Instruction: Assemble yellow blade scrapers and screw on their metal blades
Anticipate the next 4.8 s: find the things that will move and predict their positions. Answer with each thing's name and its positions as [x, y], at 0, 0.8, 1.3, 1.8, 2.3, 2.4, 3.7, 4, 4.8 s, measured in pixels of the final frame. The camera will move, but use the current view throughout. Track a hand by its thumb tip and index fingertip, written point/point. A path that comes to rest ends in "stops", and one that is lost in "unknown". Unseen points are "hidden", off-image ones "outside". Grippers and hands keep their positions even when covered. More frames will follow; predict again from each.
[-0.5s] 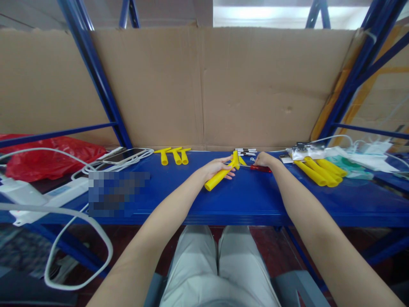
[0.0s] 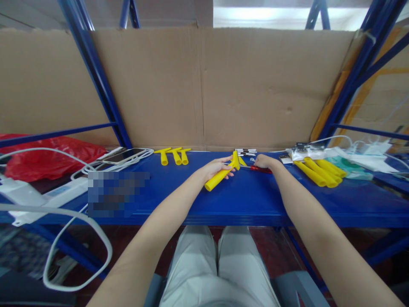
yellow blade scraper: [223, 173] [224, 173] [222, 169] [222, 169] [222, 170] [221, 170] [222, 168] [213, 163] [207, 167]
left hand: [231, 168]/[232, 157] [232, 168]/[232, 157] [230, 162]/[231, 150] [230, 161]/[231, 148] [229, 162]/[231, 149] [229, 162]/[231, 149] [230, 160]/[229, 147] [218, 156]/[216, 144] [211, 160]/[209, 149]
right hand: [255, 165]/[255, 166] [254, 164]/[254, 166] [235, 147]/[238, 148] [233, 146]/[236, 148] [232, 149]/[235, 150] [232, 149]/[235, 150] [233, 148]/[238, 147] [243, 156]/[246, 156] [256, 170]/[256, 169]

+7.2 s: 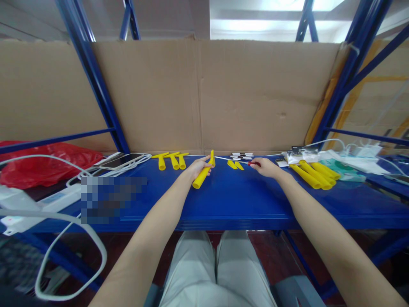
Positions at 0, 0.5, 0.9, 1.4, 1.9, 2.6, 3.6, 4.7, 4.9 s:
right hand: [251, 164]/[249, 166] [246, 169]/[250, 166] stops

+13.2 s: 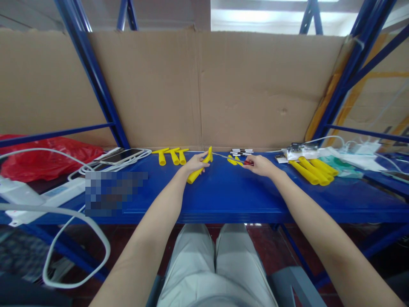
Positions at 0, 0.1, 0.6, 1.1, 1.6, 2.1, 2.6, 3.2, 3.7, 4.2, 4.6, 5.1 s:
red-handled screwdriver: [244, 162] [244, 162] [245, 163] [246, 163] [247, 162] [251, 166] [257, 168] stops
black and white packaging card: [242, 150] [242, 150] [242, 150] [242, 150] [242, 150] [242, 150] [242, 150] [242, 150] [242, 150] [240, 150] [246, 139] [227, 147]
left hand: [210, 166]/[209, 150] [210, 166]/[208, 150] [210, 166]/[210, 151] [212, 165]/[211, 151] [208, 157]/[205, 146] [207, 161]/[204, 154] [209, 164]/[206, 157] [207, 161]/[209, 158] [205, 159]/[209, 156] [207, 159]/[210, 157] [206, 159]/[210, 155] [217, 149]/[219, 152]
right hand: [243, 165]/[247, 166] [244, 165]/[247, 166] [243, 166]/[247, 168] [246, 166]/[248, 167] [246, 166]/[248, 167] [252, 169]/[252, 169] [257, 170]/[256, 169] [257, 169]/[256, 167] [248, 156]/[249, 150] [240, 153]/[242, 150] [247, 143]/[248, 138] [233, 154]/[229, 146]

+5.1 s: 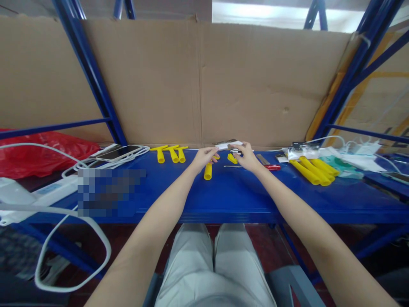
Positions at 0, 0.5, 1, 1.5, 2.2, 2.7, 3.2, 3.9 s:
yellow blade scraper: [208, 166] [208, 166] [208, 166] [208, 161] [195, 151] [203, 152] [210, 153] [224, 164]
black and white packaging card: [228, 146] [226, 141] [230, 137] [229, 139] [220, 147] [218, 149] stops
left hand: [218, 148]/[220, 151] [216, 148]/[216, 149] [211, 155]/[205, 158] [213, 163]/[211, 163] [191, 146]/[191, 144] [202, 146]/[203, 145] [204, 144]/[206, 144] [208, 146]/[211, 148]
right hand: [234, 153]/[229, 145] [236, 144]/[234, 147] [239, 143]/[239, 147] [237, 144]/[239, 149] [233, 149]/[235, 154] [231, 152]/[232, 155] [228, 150]/[232, 154] [227, 150]/[232, 154]

